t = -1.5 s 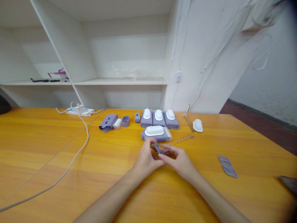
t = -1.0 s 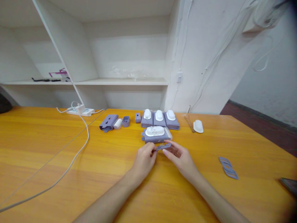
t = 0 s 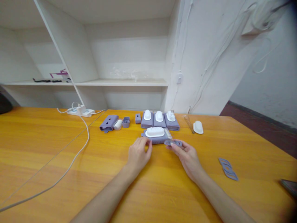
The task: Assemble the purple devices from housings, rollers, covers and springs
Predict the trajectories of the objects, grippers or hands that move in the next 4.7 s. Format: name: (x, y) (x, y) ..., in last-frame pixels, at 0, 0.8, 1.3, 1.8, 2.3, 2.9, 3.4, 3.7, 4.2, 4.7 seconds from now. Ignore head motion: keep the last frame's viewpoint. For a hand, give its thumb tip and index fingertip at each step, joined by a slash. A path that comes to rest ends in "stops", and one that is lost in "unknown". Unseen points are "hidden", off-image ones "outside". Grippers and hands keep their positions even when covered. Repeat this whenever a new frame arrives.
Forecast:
flat purple slotted plate: (173, 143) (172, 144) (171, 146) (170, 147) (173, 152) (176, 156) (190, 141) (202, 138) (193, 141) (193, 142)
metal coil spring: (171, 126) (171, 128) (169, 137) (181, 147) (182, 134) (185, 137) (182, 147) (183, 143) (176, 146) (175, 148)
hollow purple end cap: (126, 123) (126, 123) (128, 121) (136, 131) (137, 139) (150, 148) (152, 150) (154, 151) (155, 153) (157, 154)
left hand: (149, 143)/(150, 143) (138, 136)/(131, 126) (137, 130)/(133, 122) (137, 133)/(133, 134) (137, 143)/(136, 137) (148, 152)/(149, 141) (151, 156)/(152, 142) (155, 155)/(151, 144) (155, 153)/(154, 143) (156, 156)/(156, 142)
right hand: (173, 145)/(171, 141) (173, 146)/(170, 141) (172, 149)/(170, 142) (172, 153)/(169, 142) (175, 144)/(170, 143) (179, 147)/(179, 133) (177, 143)/(177, 136) (183, 139)/(178, 140) (177, 142)/(174, 143) (174, 144)/(171, 145)

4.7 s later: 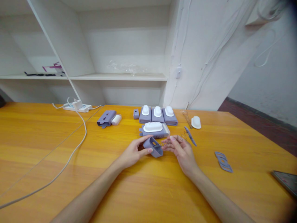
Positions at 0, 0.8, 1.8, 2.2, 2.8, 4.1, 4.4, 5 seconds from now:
flat purple slotted plate: (190, 136) (189, 138) (186, 138) (169, 126) (151, 127) (148, 128) (144, 131) (149, 134)
metal coil spring: (173, 142) (173, 143) (172, 143) (156, 133) (139, 130) (136, 128) (133, 130) (137, 132)
hollow purple end cap: (154, 147) (155, 148) (156, 149) (141, 137) (125, 132) (122, 131) (119, 131) (123, 133)
purple housing with white brush: (155, 130) (155, 130) (155, 130) (155, 130) (155, 130) (160, 141) (163, 138) (164, 139)
left hand: (153, 150)/(154, 136) (155, 151)/(155, 136) (157, 151)/(157, 138) (137, 132)/(140, 129) (122, 126)/(128, 125) (120, 125)/(125, 124) (116, 124)/(121, 124) (121, 125)/(125, 126)
right hand: (172, 138)/(169, 140) (168, 139)/(166, 141) (162, 142)/(163, 142) (163, 146)/(163, 141) (166, 145)/(167, 128) (163, 150)/(168, 130) (165, 147)/(171, 129) (164, 148)/(172, 129)

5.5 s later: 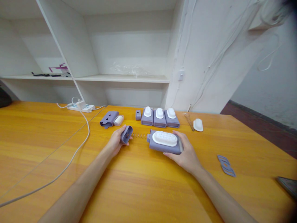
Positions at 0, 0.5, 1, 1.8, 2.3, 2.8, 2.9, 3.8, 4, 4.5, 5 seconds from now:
metal coil spring: (140, 136) (138, 136) (138, 136) (140, 140) (142, 141) (143, 143) (142, 143) hidden hidden hidden hidden
hollow purple end cap: (127, 135) (124, 134) (124, 135) (131, 138) (134, 139) (137, 140) (137, 140) (139, 142) (140, 143) (139, 143) (137, 142)
purple housing with white brush: (165, 142) (164, 143) (164, 143) (163, 144) (164, 143) (161, 146) (162, 145) (161, 146) (159, 147) (159, 146) (160, 145)
left hand: (127, 126)/(131, 129) (125, 126)/(129, 129) (125, 126)/(128, 129) (137, 130)/(134, 128) (139, 133)/(138, 131) (141, 133)/(140, 132) (141, 133)/(141, 132) (142, 133)/(142, 134) (142, 133)/(143, 134) (141, 133)/(142, 134) (140, 132)/(141, 135)
right hand: (166, 151)/(173, 132) (166, 153)/(172, 133) (167, 153)/(172, 133) (165, 154)/(170, 134) (166, 153)/(171, 134) (164, 156)/(168, 135) (164, 155)/(169, 135) (163, 156)/(168, 136) (162, 157)/(165, 137) (163, 155)/(167, 137) (163, 155)/(169, 136)

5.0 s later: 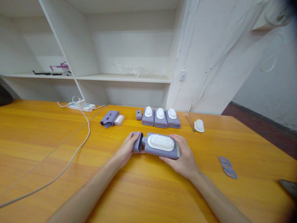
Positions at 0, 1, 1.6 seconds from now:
left hand: (140, 133)/(141, 135) (146, 138)/(144, 133) (142, 134)/(145, 133)
right hand: (164, 156)/(170, 136) (163, 157)/(167, 139) (162, 158)/(164, 140)

